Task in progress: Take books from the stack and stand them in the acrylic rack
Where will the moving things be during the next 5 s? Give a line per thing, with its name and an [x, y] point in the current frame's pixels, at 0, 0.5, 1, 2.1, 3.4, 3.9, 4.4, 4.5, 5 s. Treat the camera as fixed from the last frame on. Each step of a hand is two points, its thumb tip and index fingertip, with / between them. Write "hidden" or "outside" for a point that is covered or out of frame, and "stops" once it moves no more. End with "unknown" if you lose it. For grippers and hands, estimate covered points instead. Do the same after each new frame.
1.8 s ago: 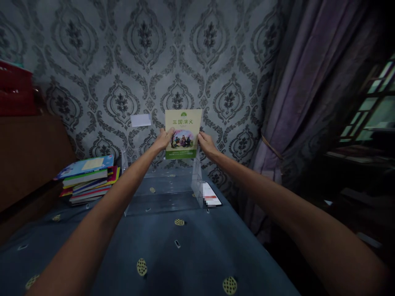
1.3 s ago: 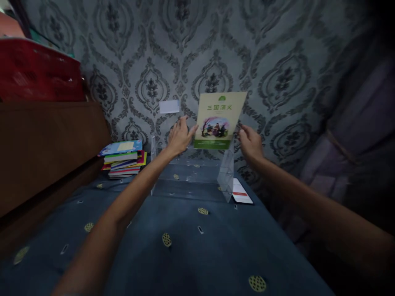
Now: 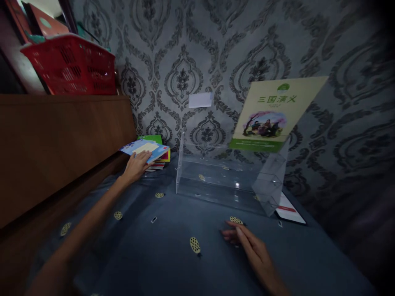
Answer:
blue fairy tale book: [145, 150] [151, 213] [153, 220] [223, 245] stops
left hand: [151, 163]/[153, 154] [166, 248]/[168, 230] [136, 205]/[135, 197] [104, 189]/[106, 185] unknown
right hand: [237, 228]/[223, 223] [233, 229]/[222, 226] [214, 242]/[205, 237] [249, 241]/[247, 232] [248, 244]/[245, 235] [250, 244]/[245, 234] [264, 258]/[258, 247] stops

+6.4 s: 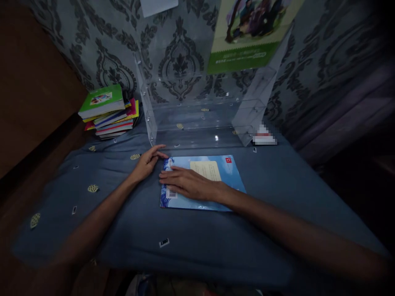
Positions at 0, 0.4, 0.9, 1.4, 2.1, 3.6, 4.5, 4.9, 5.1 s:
blue fairy tale book: [201, 182] [200, 182] [202, 182] [207, 188] [227, 193] [227, 187] [224, 185] [222, 182] [221, 183]
left hand: [160, 156]/[166, 147] [162, 158]/[166, 151] [162, 160]/[167, 156] [198, 214]/[203, 185] [182, 180]/[207, 176] [199, 164]/[199, 159] [232, 178]/[236, 167] [261, 225]/[274, 220] [261, 223]/[276, 221]
right hand: [167, 187]/[159, 183] [172, 175]/[164, 166] [230, 170]/[219, 158] [243, 171]/[232, 165] [276, 232]/[257, 214] [213, 164]/[207, 151] [238, 152]/[226, 146] [234, 157]/[224, 148] [231, 159]/[222, 150]

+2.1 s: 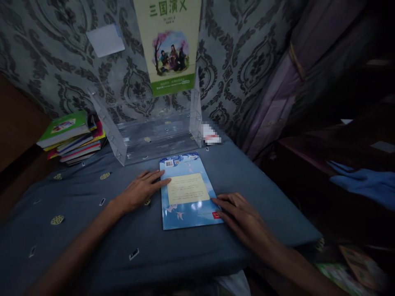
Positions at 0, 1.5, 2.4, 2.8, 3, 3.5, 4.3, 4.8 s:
blue fairy tale book: [187, 189] [189, 185] [188, 183] [184, 181] [184, 182] [188, 182] [188, 181] [185, 183]
left hand: [151, 187]/[170, 178] [163, 169]/[164, 165] [190, 175]/[193, 166] [211, 208]/[222, 202] [211, 206]/[223, 202] [168, 166]/[173, 158] stops
right hand: [220, 211]/[207, 200] [174, 167]/[169, 157] [191, 153]/[183, 150] [189, 158]/[182, 152] [188, 160]/[182, 153] [187, 162]/[181, 157] [175, 229]/[162, 203] [199, 210]/[191, 184]

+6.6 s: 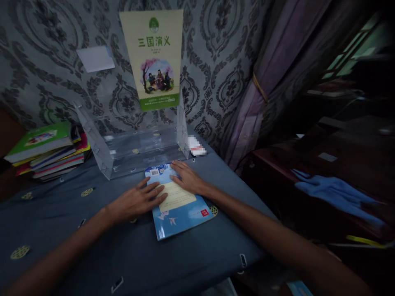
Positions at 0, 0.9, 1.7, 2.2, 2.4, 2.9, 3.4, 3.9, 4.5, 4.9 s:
blue fairy tale book: [177, 198] [176, 178] [165, 191] [168, 201] [168, 202] [169, 203] [169, 205] [169, 204] [167, 201] [167, 199]
left hand: [150, 203]/[167, 196] [147, 180]/[154, 176] [144, 174]/[145, 169] [145, 188]/[142, 180] [141, 187]/[142, 179] [147, 188]/[149, 179] [169, 177]/[173, 172] [171, 176]/[175, 170] [192, 225]/[197, 210] [196, 239]/[201, 222]
right hand: [170, 176]/[168, 166] [185, 178]/[176, 172] [185, 194]/[179, 194] [179, 181]/[183, 183] [181, 178]/[179, 174] [179, 171]/[172, 166] [180, 171]/[172, 167] [180, 172]/[170, 165] [176, 174]/[171, 167] [176, 176]/[172, 167]

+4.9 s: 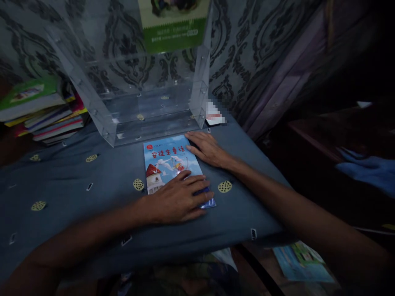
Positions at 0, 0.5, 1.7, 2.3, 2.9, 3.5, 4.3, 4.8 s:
blue fairy tale book: [176, 170] [162, 169] [164, 175] [158, 186] [158, 185] [159, 186] [168, 169] [169, 169]
left hand: [206, 211]/[213, 195] [197, 222]/[184, 215] [175, 165]/[174, 152] [191, 179]/[184, 170] [191, 174]/[183, 172] [192, 176]/[185, 170] [173, 150]/[173, 147] [169, 147]/[175, 138]
right hand: [187, 146]/[182, 136] [185, 152]/[183, 142] [188, 151]/[182, 144] [198, 144]/[200, 156] [210, 138]/[199, 145] [199, 154]/[198, 161] [181, 144]/[172, 138] [180, 145]/[175, 134]

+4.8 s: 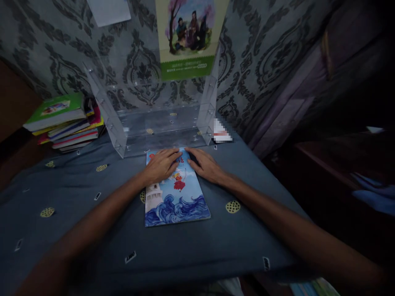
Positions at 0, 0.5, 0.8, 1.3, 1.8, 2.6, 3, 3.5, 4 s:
blue fairy tale book: [175, 184] [173, 183] [173, 182] [173, 182] [171, 184] [170, 184] [170, 185] [168, 187] [167, 187]
left hand: [176, 162]/[182, 154] [177, 163]/[184, 156] [178, 164]/[184, 157] [181, 172]/[188, 165] [187, 189]/[193, 178] [186, 224]/[202, 223] [174, 230]/[192, 227] [141, 239]/[157, 228] [143, 240]/[156, 228]
right hand: [187, 161]/[182, 150] [189, 174]/[182, 161] [189, 175]/[182, 163] [191, 184]/[184, 171] [197, 208]/[187, 189] [211, 237]/[195, 221] [213, 237]/[196, 223] [211, 234]/[196, 223] [170, 250]/[165, 218]

